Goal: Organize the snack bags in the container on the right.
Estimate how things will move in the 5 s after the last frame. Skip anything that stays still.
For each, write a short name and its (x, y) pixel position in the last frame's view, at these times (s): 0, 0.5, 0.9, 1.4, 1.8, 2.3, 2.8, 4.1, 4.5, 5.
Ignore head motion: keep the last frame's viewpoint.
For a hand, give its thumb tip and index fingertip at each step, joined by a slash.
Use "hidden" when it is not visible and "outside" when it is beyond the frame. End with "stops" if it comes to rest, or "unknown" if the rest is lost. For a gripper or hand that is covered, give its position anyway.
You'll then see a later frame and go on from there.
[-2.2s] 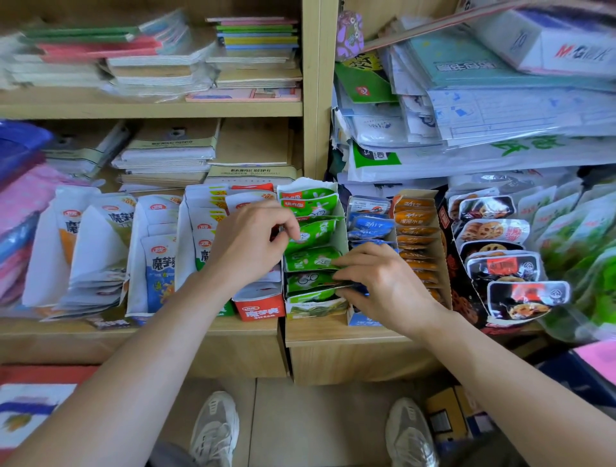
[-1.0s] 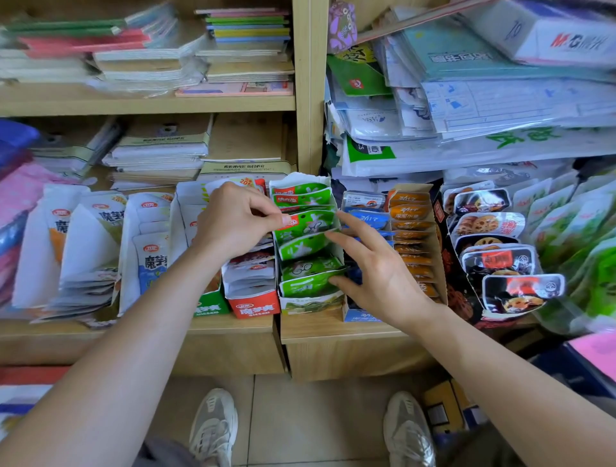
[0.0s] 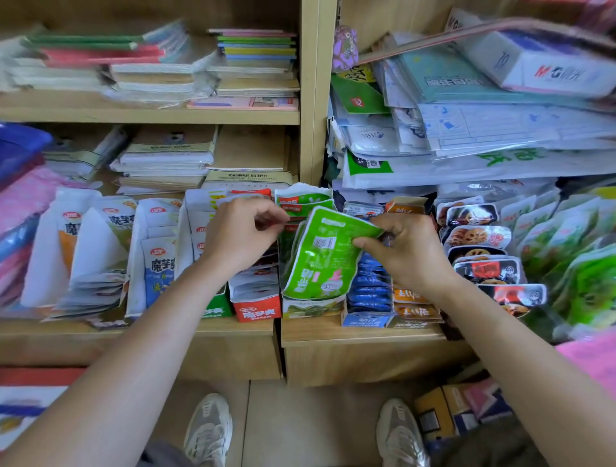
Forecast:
bunch of green rabbit snack packets: (323, 255) (350, 235) (341, 219) (345, 219) (331, 233) (348, 268) (371, 281) (308, 214) (303, 261) (306, 266)
left hand: (283, 224)/(289, 219) (333, 268)/(311, 223) (372, 286)/(314, 214) (320, 250)/(315, 220) (298, 223)/(296, 241) (322, 260)/(325, 263) (364, 282)/(359, 264) (286, 255)/(272, 229) (292, 238)/(263, 169) (292, 260)/(295, 224)
right hand: (355, 240)/(359, 242) (382, 226)/(383, 225) (355, 219)/(360, 215) (365, 217)/(369, 217) (371, 204)/(375, 208) (367, 267)/(360, 236) (365, 280)/(372, 245) (304, 224)/(330, 196) (306, 260)/(316, 221) (322, 266)/(331, 218)

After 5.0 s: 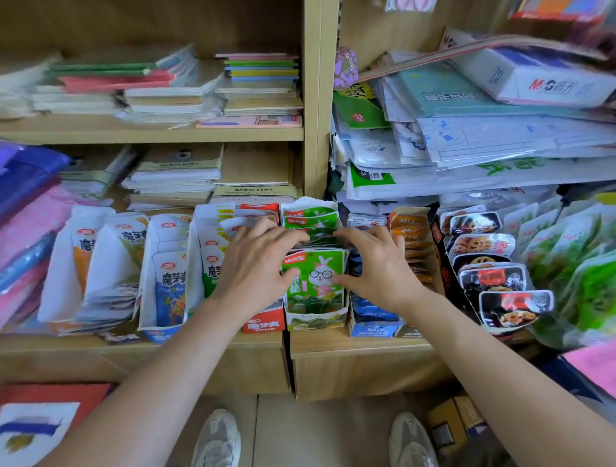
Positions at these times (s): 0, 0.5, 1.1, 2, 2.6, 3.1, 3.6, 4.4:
bunch of red and white snack packets: (259, 270) (259, 270) (259, 270) (259, 270) (259, 270) (259, 270) (217, 267) (213, 260)
left hand: (300, 271)/(302, 236) (297, 248)/(298, 223) (313, 323)/(316, 296) (292, 307)/(304, 296) (293, 316)/(296, 303) (258, 309)/(241, 288) (255, 302)/(254, 276) (250, 253)/(246, 214)
right hand: (330, 277)/(336, 229) (338, 250)/(336, 203) (313, 252)/(316, 205) (319, 269)/(304, 244) (304, 278)/(293, 241) (293, 274)/(288, 237) (263, 220)/(270, 218) (267, 218)/(267, 214)

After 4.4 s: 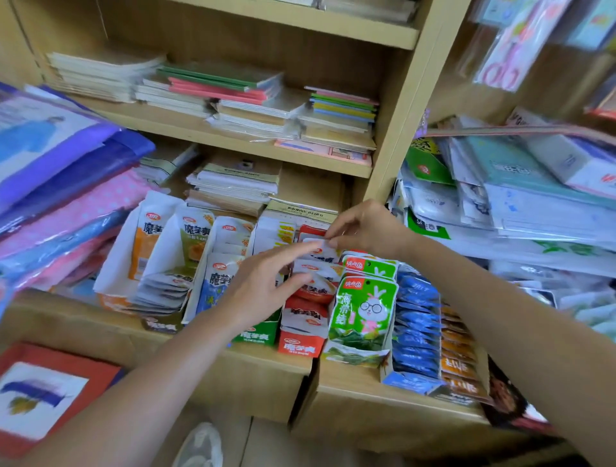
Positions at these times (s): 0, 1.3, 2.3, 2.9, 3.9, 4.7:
bunch of red and white snack packets: (314, 279) (312, 294) (309, 295) (313, 288) stops
left hand: (312, 275)/(319, 237) (312, 275)/(308, 256) (299, 291)/(305, 277) (300, 278)/(304, 274) (308, 288)/(305, 285) (298, 316)/(297, 314)
right hand: (330, 245)/(330, 241) (332, 286)/(341, 233) (323, 307)/(322, 302) (327, 295)/(332, 292) (330, 277)/(321, 263) (324, 289)/(322, 269)

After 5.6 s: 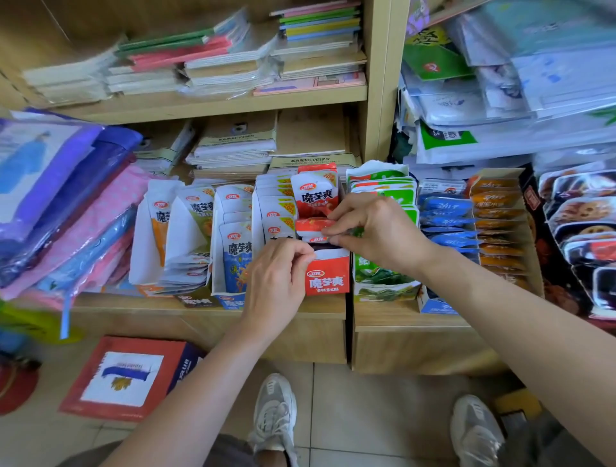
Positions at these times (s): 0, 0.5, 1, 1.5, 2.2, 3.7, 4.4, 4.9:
bunch of red and white snack packets: (320, 226) (322, 229) (322, 229) (321, 223) (317, 223) (319, 239) (321, 239) (318, 233)
left hand: (302, 251)/(302, 254) (317, 252)/(311, 223) (319, 236)/(320, 226) (320, 219)/(317, 203) (315, 218)/(315, 209) (308, 262)/(307, 262) (311, 271)/(311, 269) (309, 260)/(306, 231)
right hand: (332, 237)/(324, 229) (341, 208)/(334, 178) (329, 197)/(326, 194) (327, 191)/(323, 188) (328, 185)/(319, 177) (341, 264)/(340, 257) (338, 276)/(326, 267) (329, 275)/(326, 229)

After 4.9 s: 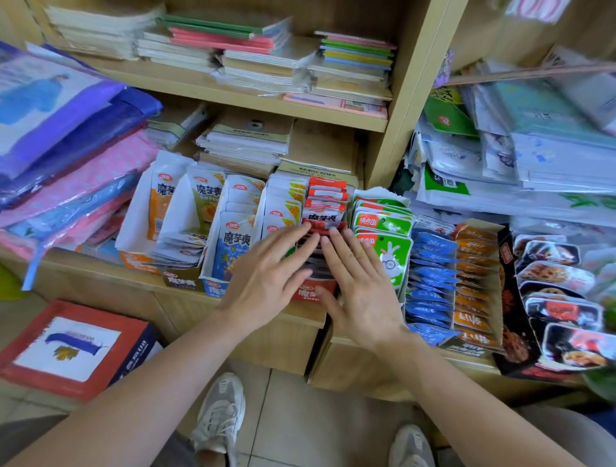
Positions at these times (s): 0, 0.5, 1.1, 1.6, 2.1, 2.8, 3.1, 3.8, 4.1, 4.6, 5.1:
bunch of olive and white snack packets: (183, 241) (183, 241) (183, 241) (168, 249) (171, 223) (189, 214) (192, 206) (198, 214) stops
left hand: (306, 264)/(309, 237) (286, 260)/(288, 253) (219, 264)/(224, 249) (167, 264)/(169, 238) (148, 228)/(143, 220) (175, 260)/(181, 254) (168, 257)/(175, 258) (119, 238)/(134, 224) (124, 236)/(128, 222) (182, 257)/(185, 252) (229, 274)/(230, 269)
right hand: (321, 283)/(329, 239) (322, 253)/(327, 213) (281, 256)/(282, 239) (179, 277)/(191, 239) (195, 204)/(210, 203) (208, 197)/(198, 161) (208, 188)/(203, 156) (177, 169)/(177, 166) (181, 155)/(179, 151) (201, 212)/(197, 169) (284, 299)/(277, 272)

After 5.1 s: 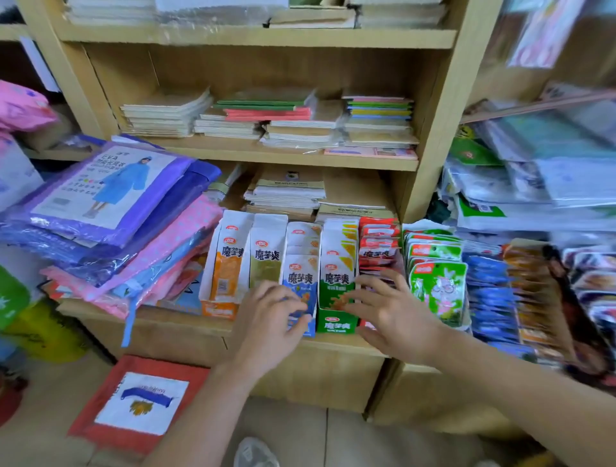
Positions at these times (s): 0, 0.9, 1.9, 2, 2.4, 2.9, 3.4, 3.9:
small blue snack packet: (496, 334) (496, 334) (504, 334) (505, 334) (508, 334) (509, 342) (504, 334) (512, 349)
left hand: (309, 311)/(304, 308) (317, 333)/(312, 303) (385, 299)/(358, 277) (391, 293)/(373, 278) (496, 336)/(495, 319) (497, 333)/(501, 332) (500, 328)/(495, 330) (508, 349)/(504, 334)
right hand: (358, 330)/(348, 306) (364, 354)/(351, 305) (432, 349)/(435, 304) (430, 359)/(430, 311) (517, 352)/(508, 322) (522, 346)/(529, 345) (513, 351)/(517, 320) (522, 367)/(527, 320)

